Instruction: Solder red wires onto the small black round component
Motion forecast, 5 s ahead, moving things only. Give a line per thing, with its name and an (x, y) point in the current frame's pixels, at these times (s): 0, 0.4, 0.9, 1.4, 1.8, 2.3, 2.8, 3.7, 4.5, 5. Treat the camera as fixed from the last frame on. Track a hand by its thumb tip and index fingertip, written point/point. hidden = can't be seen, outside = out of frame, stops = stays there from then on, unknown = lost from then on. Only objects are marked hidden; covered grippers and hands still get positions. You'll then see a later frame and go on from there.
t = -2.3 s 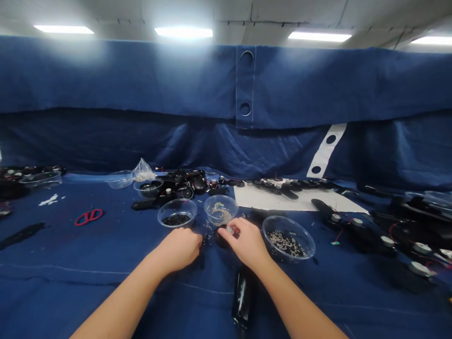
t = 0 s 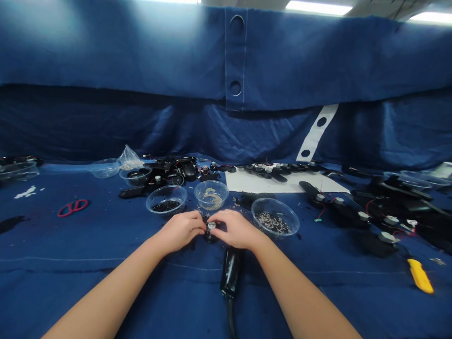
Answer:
left hand: (203, 230)/(206, 234) (201, 227)/(206, 227) (202, 231)/(206, 233) (203, 231)/(207, 234) (204, 231)/(207, 233) (203, 231)/(207, 233) (200, 233)/(202, 232) (203, 217)/(202, 218) stops
right hand: (212, 231)/(206, 224) (213, 231)/(207, 224) (213, 232)/(207, 224) (213, 232)/(207, 224) (213, 232)/(207, 223) (213, 232)/(207, 224) (213, 230)/(208, 223) (206, 227)/(207, 220) (205, 225)/(207, 219) (202, 226)/(207, 221)

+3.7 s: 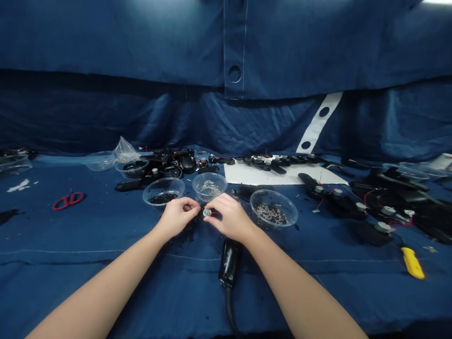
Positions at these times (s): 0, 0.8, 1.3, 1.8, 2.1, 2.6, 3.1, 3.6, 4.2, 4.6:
small black round component with silver center and red wires: (207, 215) (204, 214) (202, 215) (208, 220) (208, 225) stops
black corded soldering tool: (230, 257) (230, 257) (230, 257) (230, 257) (230, 257) (230, 257) (230, 257) (224, 261) (264, 176) (265, 182)
left hand: (200, 209)/(199, 210) (201, 206)/(199, 208) (201, 206)/(200, 207) (194, 201)/(195, 202) (190, 213)/(197, 210) (202, 215)/(207, 214) (189, 215)/(199, 209) (190, 214)/(198, 213) (192, 221)/(195, 223) (197, 205)/(197, 208)
right hand: (204, 219)/(205, 212) (203, 217)/(205, 211) (200, 218)/(205, 213) (210, 220)/(207, 215) (214, 215)/(207, 206) (236, 211)/(229, 210) (240, 229)/(222, 218) (235, 246)/(222, 244) (250, 187)/(259, 163) (268, 176)/(267, 173)

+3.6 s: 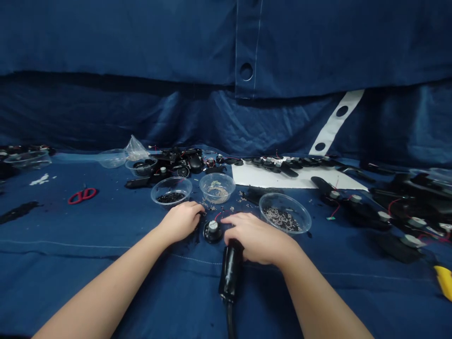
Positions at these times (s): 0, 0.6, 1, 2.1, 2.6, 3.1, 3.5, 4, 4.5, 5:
black corded soldering tool: (231, 266) (279, 179) (278, 185) (266, 190) (283, 186) (286, 185) (272, 188) stops
left hand: (197, 214)/(204, 214) (198, 221)/(201, 223) (204, 206)/(204, 208) (211, 210)/(211, 207) (215, 213)/(218, 203) (218, 215)/(222, 217) (218, 210)/(217, 205) (214, 207)/(216, 208) stops
right hand: (242, 250)/(228, 248) (261, 190)/(271, 164) (281, 178)/(279, 175) (269, 186)/(267, 181) (294, 178)/(288, 178) (298, 176)/(291, 178) (284, 180)/(276, 181) stops

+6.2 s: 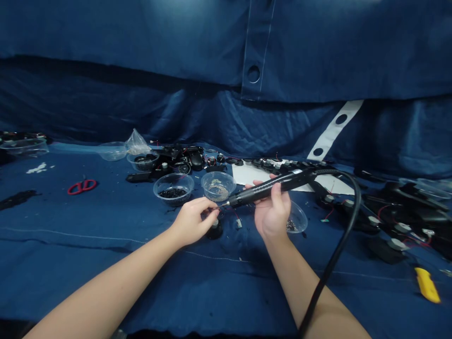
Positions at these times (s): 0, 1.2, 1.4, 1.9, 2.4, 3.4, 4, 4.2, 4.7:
small black round component with silver center and red wires: (215, 227) (217, 229) (217, 229) (211, 225) (211, 221) (213, 221) (212, 214) (212, 214) (217, 220)
black corded soldering tool: (271, 187) (283, 188) (285, 188) (285, 188) (276, 188) stops
left hand: (217, 211)/(218, 213) (223, 211)/(226, 208) (222, 212)/(223, 214) (220, 228)/(223, 230) (206, 224)/(204, 223) (208, 228)/(204, 220) (207, 216)/(201, 211) (206, 216)/(206, 210) (211, 223)/(209, 215)
right hand: (278, 181)/(272, 177) (300, 180)/(288, 183) (300, 181)/(289, 182) (300, 180)/(289, 182) (291, 180)/(282, 181) (285, 180)/(276, 179) (283, 181)/(275, 179) (282, 181)/(274, 179) (287, 180)/(276, 178)

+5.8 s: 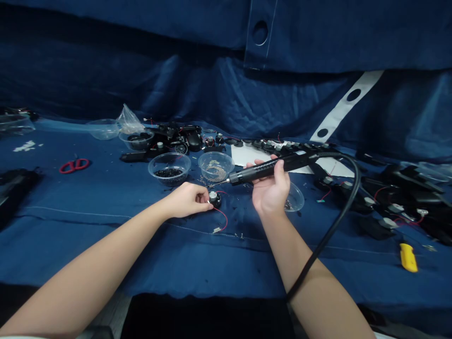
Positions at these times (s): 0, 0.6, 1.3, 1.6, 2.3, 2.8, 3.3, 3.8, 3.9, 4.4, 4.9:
small black round component with silver center and red wires: (213, 199) (211, 194) (218, 199) (218, 199) (218, 198) (218, 199) (224, 206) (225, 208) (222, 202) (216, 195) (216, 195)
left hand: (214, 208)/(205, 207) (204, 191)/(202, 193) (215, 186)/(210, 190) (218, 195)/(213, 196) (212, 191)/(210, 191) (211, 196)/(208, 199) (219, 206)/(218, 208) (224, 206)/(220, 209) (219, 200)/(216, 203) (215, 203)/(217, 203) (213, 200)/(215, 202)

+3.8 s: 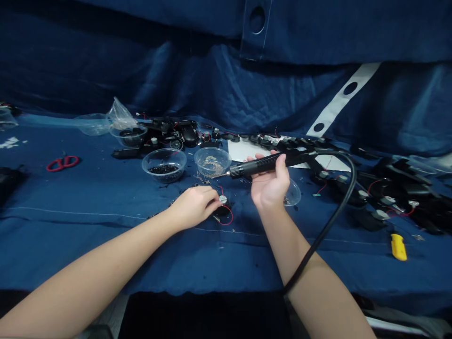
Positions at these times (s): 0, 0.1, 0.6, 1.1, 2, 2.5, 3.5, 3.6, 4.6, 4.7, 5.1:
small black round component with silver center and red wires: (222, 204) (219, 198) (213, 191) stops
left hand: (221, 202)/(217, 205) (216, 196)/(213, 199) (212, 199)/(214, 199) (210, 196)/(212, 199) (209, 197)/(211, 196) (215, 198)/(215, 195) (213, 192)/(213, 194) stops
right hand: (288, 153)/(273, 152) (287, 152)/(273, 153) (286, 152)/(273, 152) (287, 151)/(273, 152) (269, 155)/(265, 149) (278, 153)/(273, 147) (274, 154)/(270, 148) (274, 154)/(269, 148) (271, 155)/(267, 148) (271, 155)/(266, 148) (267, 156)/(263, 148)

